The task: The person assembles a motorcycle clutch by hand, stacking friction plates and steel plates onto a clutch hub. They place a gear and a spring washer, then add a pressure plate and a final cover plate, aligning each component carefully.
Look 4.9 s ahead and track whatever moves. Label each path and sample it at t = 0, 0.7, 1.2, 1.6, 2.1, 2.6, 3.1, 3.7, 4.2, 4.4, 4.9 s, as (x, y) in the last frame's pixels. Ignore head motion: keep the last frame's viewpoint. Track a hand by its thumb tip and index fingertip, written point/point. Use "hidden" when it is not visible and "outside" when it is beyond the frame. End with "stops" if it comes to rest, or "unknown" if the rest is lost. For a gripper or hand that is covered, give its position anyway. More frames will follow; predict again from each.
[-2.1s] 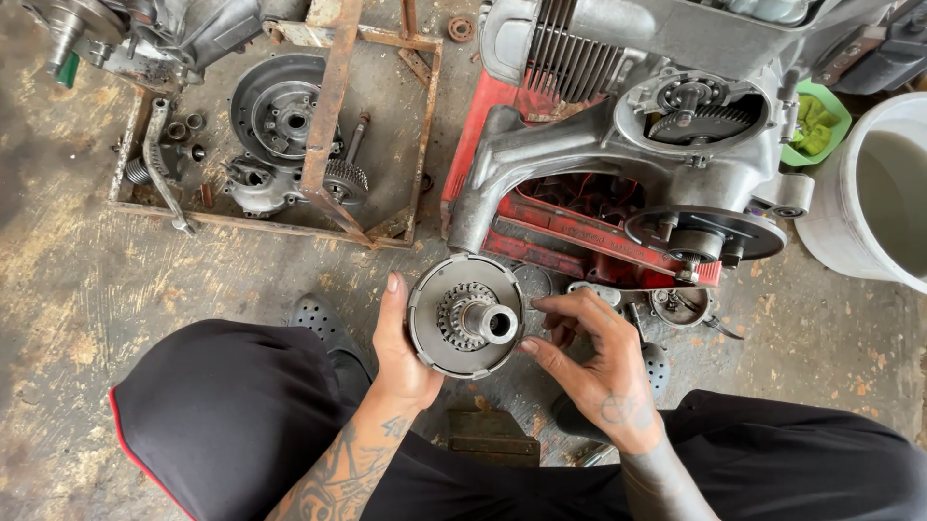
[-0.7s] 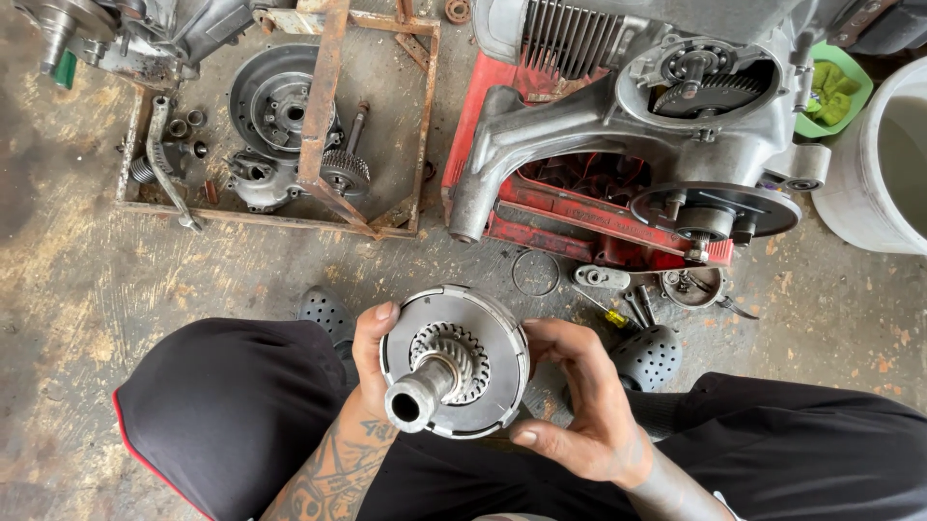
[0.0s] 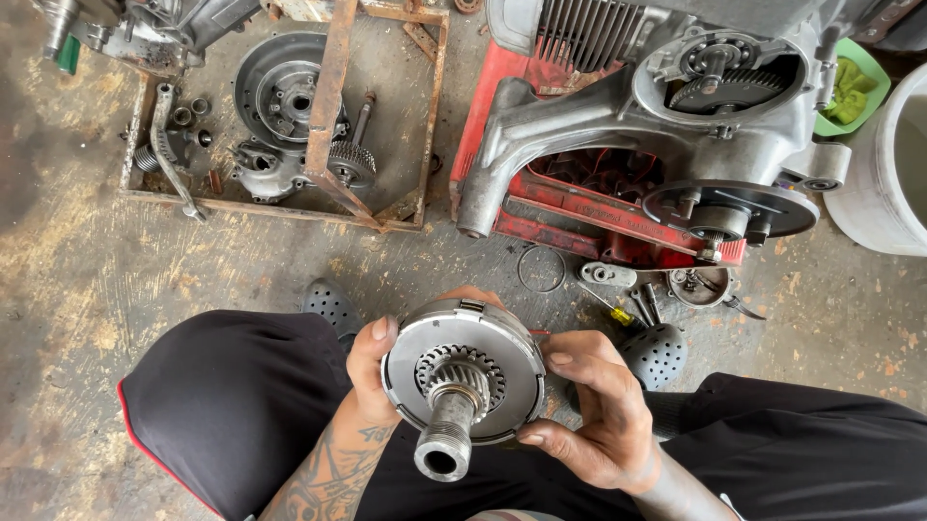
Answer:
clutch basket assembly with gear and shaft: (462, 373) (462, 367) (455, 350) (475, 340) (503, 338) (492, 336) (494, 338) (494, 340) (494, 338) (490, 337) (507, 347)
tabbed clutch friction plate ring: (462, 378) (462, 369) (455, 350) (475, 340) (506, 339) (629, 265) (637, 273) (635, 276) (638, 308) (548, 368) (511, 347)
left hand: (383, 315)/(469, 304) (383, 321)/(483, 300) (379, 298)/(431, 287) (400, 281)/(481, 283) (445, 285)/(499, 298) (434, 283)/(481, 292) (436, 286)/(477, 298) (439, 288)/(482, 301) (438, 286)/(482, 301) (440, 287)/(489, 300) (455, 294)/(503, 299)
right hand: (525, 436)/(555, 364) (533, 433)/(537, 347) (533, 428)/(529, 334) (494, 443)/(540, 291) (493, 404)/(534, 281) (715, 292)/(594, 243) (727, 299)/(593, 249) (723, 306)/(598, 259) (722, 373)/(601, 268) (551, 451)/(553, 316) (499, 415)/(519, 306)

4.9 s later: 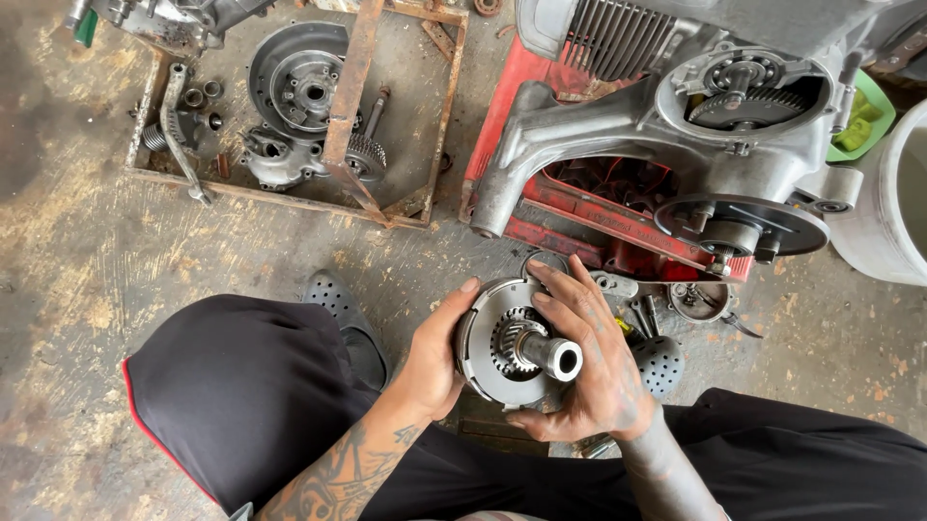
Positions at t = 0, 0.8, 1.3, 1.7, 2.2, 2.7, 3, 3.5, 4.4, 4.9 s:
clutch basket assembly with gear and shaft: (513, 343) (513, 343) (515, 345) (516, 346) (517, 348) (516, 348) (516, 348) (516, 347) (513, 340) (530, 321)
tabbed clutch friction plate ring: (520, 343) (519, 343) (519, 345) (522, 346) (522, 348) (522, 348) (520, 348) (522, 347) (519, 340) (539, 319)
left hand: (464, 288)/(510, 296) (465, 286)/(510, 295) (465, 286)/(513, 295) (466, 286)/(520, 298) (465, 286)/(519, 298) (466, 287)/(517, 295) (465, 288)/(518, 299) (472, 292)/(521, 300) (472, 287)/(518, 297) (487, 281)/(529, 307)
right hand: (503, 410)/(531, 301) (500, 412)/(537, 285) (505, 415)/(544, 286) (510, 418)/(548, 285) (507, 416)/(555, 291) (507, 414)/(550, 289) (508, 412)/(548, 286) (507, 409)/(550, 285) (504, 406)/(544, 278) (531, 400)/(574, 248)

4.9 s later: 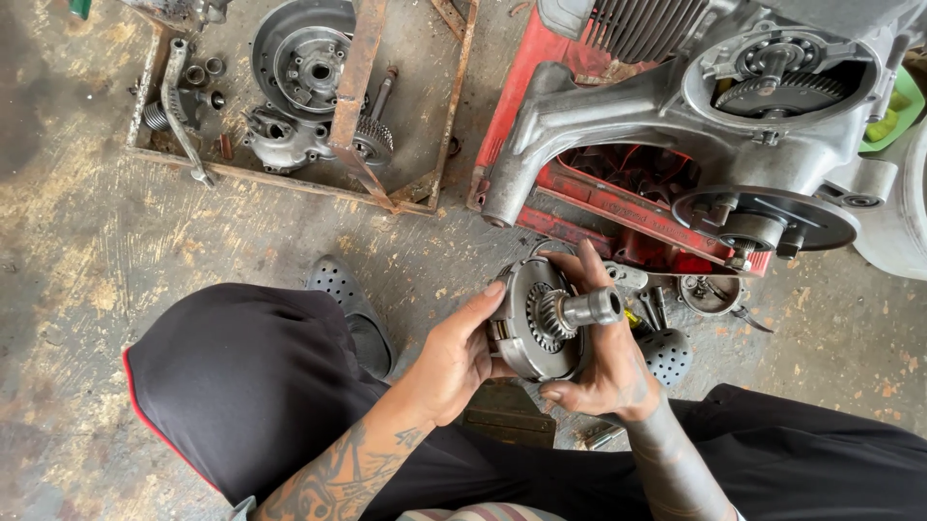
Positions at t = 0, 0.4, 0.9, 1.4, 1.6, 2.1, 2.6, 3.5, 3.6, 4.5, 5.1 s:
tabbed clutch friction plate ring: (549, 317) (556, 315) (559, 317) (562, 315) (562, 315) (567, 316) (569, 317) (570, 315) (568, 316) (568, 317) (560, 328)
left hand: (495, 277)/(537, 303) (505, 310)/(544, 308) (507, 314)/(548, 310) (509, 325)/(548, 317) (514, 331)/(549, 313) (519, 335)/(548, 320) (517, 335)/(549, 315) (522, 336)/(552, 315) (522, 335)/(551, 316) (521, 337)/(550, 320) (515, 323)/(543, 303)
right hand: (539, 401)/(587, 243) (557, 390)/(584, 243) (565, 390)/(585, 244) (567, 389)/(587, 245) (567, 390)/(587, 247) (574, 388)/(589, 249) (574, 388)/(589, 250) (571, 388)/(590, 251) (573, 387)/(586, 253) (575, 390)/(584, 254) (554, 406)/(582, 267)

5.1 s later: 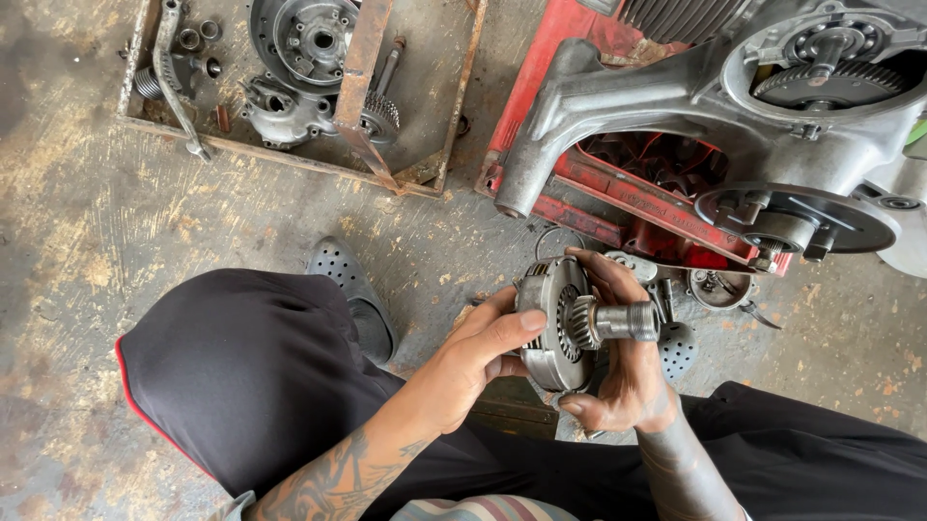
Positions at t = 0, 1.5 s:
clutch basket assembly with gear and shaft: (559, 324) (552, 355)
tabbed clutch friction plate ring: (571, 324) (557, 355)
left hand: (525, 319)/(552, 296) (516, 323)/(538, 312)
right hand: (563, 405)/(596, 261) (522, 416)/(602, 306)

